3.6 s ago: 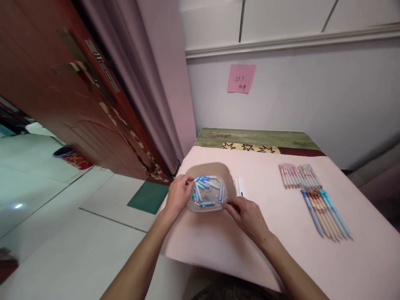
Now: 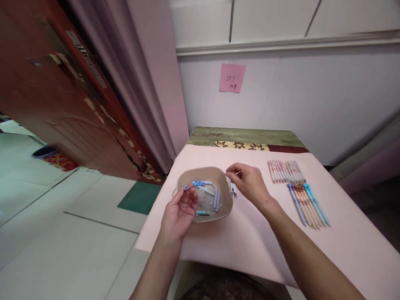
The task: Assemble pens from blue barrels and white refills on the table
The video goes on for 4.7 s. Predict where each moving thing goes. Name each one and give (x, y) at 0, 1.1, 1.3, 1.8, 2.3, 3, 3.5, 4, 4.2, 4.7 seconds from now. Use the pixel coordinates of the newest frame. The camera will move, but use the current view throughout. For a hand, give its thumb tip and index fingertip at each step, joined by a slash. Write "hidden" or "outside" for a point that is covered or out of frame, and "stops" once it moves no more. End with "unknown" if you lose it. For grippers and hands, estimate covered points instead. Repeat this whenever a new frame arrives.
blue pen upper barrel: (187, 188) (190, 190) (196, 190) (204, 194) (184, 188) (171, 188) (182, 190) (204, 196) (204, 194) (181, 188)
left hand: (186, 191)/(189, 185) (187, 190)/(189, 187) (194, 191)/(196, 187) (202, 193)/(203, 192) (183, 191)/(185, 186) (172, 190)/(174, 185) (183, 192)/(184, 188) (202, 195)/(203, 193) (204, 195)/(205, 193) (181, 191)/(184, 185)
right hand: (227, 174)/(226, 177) (201, 187)/(200, 187) (206, 192)/(203, 189) (213, 196)/(207, 195) (215, 173)/(215, 178) (211, 193)/(208, 193) (210, 198)/(209, 196) (209, 200)/(209, 199) (208, 199)/(210, 200) (219, 186)/(220, 187)

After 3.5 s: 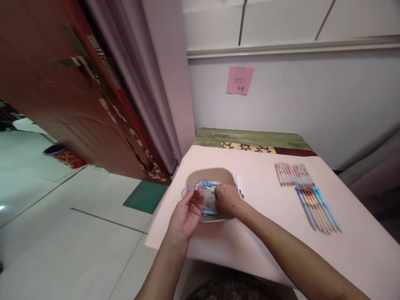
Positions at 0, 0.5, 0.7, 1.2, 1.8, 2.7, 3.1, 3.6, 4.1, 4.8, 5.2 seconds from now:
blue pen upper barrel: (194, 189) (215, 195) (216, 194) (193, 187) (193, 185) (205, 193) (209, 187) (210, 182) (220, 184) (221, 189) (220, 191)
pale blue pen lower barrel: (225, 202) (225, 202) (225, 202) (225, 202) (220, 193) (215, 181) (222, 189) (224, 182) (232, 186) (230, 190) (232, 194)
white pen refill: (241, 186) (241, 186) (241, 186) (241, 186) (241, 186) (241, 186) (241, 186) (243, 185) (270, 181) (246, 195) (240, 197)
left hand: (194, 191)/(195, 187) (214, 195)/(214, 192) (215, 194)/(216, 192) (193, 189)/(196, 184) (195, 189)/(197, 183) (204, 194)/(207, 191) (209, 188)/(212, 184) (211, 183)/(214, 179) (221, 186)/(224, 183) (219, 189)/(221, 185) (219, 191)/(221, 187)
right hand: (219, 198)/(218, 196) (221, 199)/(222, 199) (220, 198)/(222, 199) (228, 186)/(229, 187) (222, 192)/(220, 193) (222, 185)/(217, 188) (243, 172)/(240, 179) (244, 185)/(245, 187) (270, 182)/(266, 182) (244, 198)/(241, 194) (237, 199)/(233, 189)

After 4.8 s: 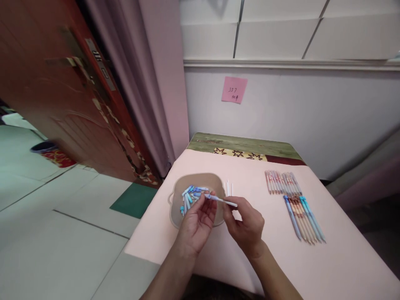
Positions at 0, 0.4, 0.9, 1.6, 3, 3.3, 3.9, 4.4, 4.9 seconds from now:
blue pen upper barrel: (206, 196) (205, 198) (208, 202) (202, 198) (210, 198) (209, 197) (209, 198) (192, 192) (169, 196)
pale blue pen lower barrel: (212, 197) (214, 201) (235, 198) (217, 204) (225, 208) (228, 211) (228, 215) (210, 212) (169, 222)
left hand: (204, 196)/(206, 192) (204, 198)/(206, 193) (207, 200)/(210, 199) (207, 198)/(208, 196) (219, 201)/(218, 198) (217, 201)/(216, 197) (216, 201)/(214, 197) (197, 194)/(197, 193) (171, 198)/(173, 196)
right hand: (226, 205)/(223, 201) (220, 207)/(217, 196) (230, 203)/(230, 200) (223, 209)/(219, 202) (229, 210)/(228, 210) (227, 212)/(230, 207) (225, 216)/(231, 215) (231, 210)/(224, 216) (200, 191)/(199, 193)

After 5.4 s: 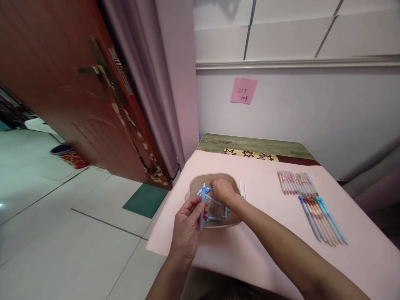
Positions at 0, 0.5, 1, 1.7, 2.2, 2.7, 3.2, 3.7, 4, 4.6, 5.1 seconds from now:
blue pen upper barrel: (204, 197) (224, 200) (248, 213) (293, 209) (299, 202) (304, 205) (302, 207) stops
pale blue pen lower barrel: (202, 219) (220, 230) (248, 246) (302, 234) (307, 220) (313, 222) (307, 218) stops
blue pen cap with clip: hidden (229, 183) (247, 198) (288, 196) (295, 190) (300, 195) (298, 198) stops
beige plastic basket: (214, 201) (214, 201) (214, 201) (214, 201) (214, 201) (214, 201) (214, 201) (215, 198) (211, 192) stops
left hand: (206, 202)/(202, 198) (227, 210)/(225, 206) (258, 224)/(251, 218) (309, 213)/(300, 213) (310, 205)/(307, 204) (316, 209)/(312, 205) (245, 198)/(241, 197) (192, 199)/(185, 196) (189, 194)/(183, 191) (166, 200)/(165, 202) (182, 182)/(183, 184)
right hand: (215, 189)/(213, 188) (235, 181)/(230, 182) (266, 199)/(255, 199) (356, 240)/(341, 238) (369, 243)/(350, 241) (364, 237)/(347, 236) (303, 218)/(294, 218) (242, 205)/(240, 201) (237, 196)/(236, 194) (201, 181)/(199, 184) (203, 166)/(202, 160)

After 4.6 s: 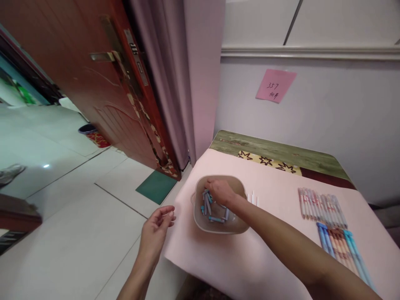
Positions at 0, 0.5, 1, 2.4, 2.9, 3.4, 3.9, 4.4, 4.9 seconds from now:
light blue pen upper barrel: hidden (219, 176) (202, 192) (188, 200) (188, 201) (188, 201) (192, 200) (196, 201) (192, 201)
left hand: (174, 210)/(173, 208) (192, 197)/(193, 196) (199, 190)/(200, 188) (185, 200)/(186, 194) (185, 200)/(186, 195) (184, 201)/(185, 194) (189, 200)/(191, 195) (193, 200)/(194, 195) (189, 200)/(190, 195)
right hand: (212, 189)/(209, 190) (217, 179)/(216, 171) (206, 196)/(202, 190) (223, 204)/(220, 204) (220, 199)/(218, 199) (217, 196)/(215, 196) (245, 187)/(242, 188) (234, 212)/(235, 208) (232, 212)/(232, 211)

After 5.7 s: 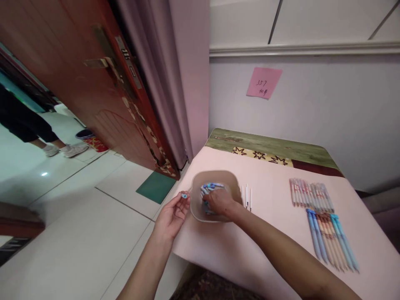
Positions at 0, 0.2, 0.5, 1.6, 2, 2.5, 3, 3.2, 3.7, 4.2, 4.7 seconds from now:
light blue pen upper barrel: (185, 196) (185, 196) (185, 196) (210, 196) (215, 192) (216, 193) (209, 193) (191, 188) (188, 193) (191, 190) (193, 190)
left hand: (182, 196)/(183, 192) (182, 196)/(183, 192) (182, 195)/(183, 191) (206, 195)/(207, 192) (211, 193)/(212, 189) (213, 193)/(213, 187) (206, 194)/(205, 190) (189, 190)/(189, 187) (186, 194)/(187, 191) (188, 189)/(189, 188) (191, 192)/(193, 189)
right hand: (212, 203)/(206, 201) (220, 198)/(217, 200) (222, 199)/(220, 200) (223, 193)/(219, 188) (228, 190)/(228, 188) (222, 194)/(225, 192) (223, 194)/(224, 188) (230, 186)/(230, 186) (216, 202)/(215, 200) (226, 190)/(224, 191) (227, 197)/(224, 197)

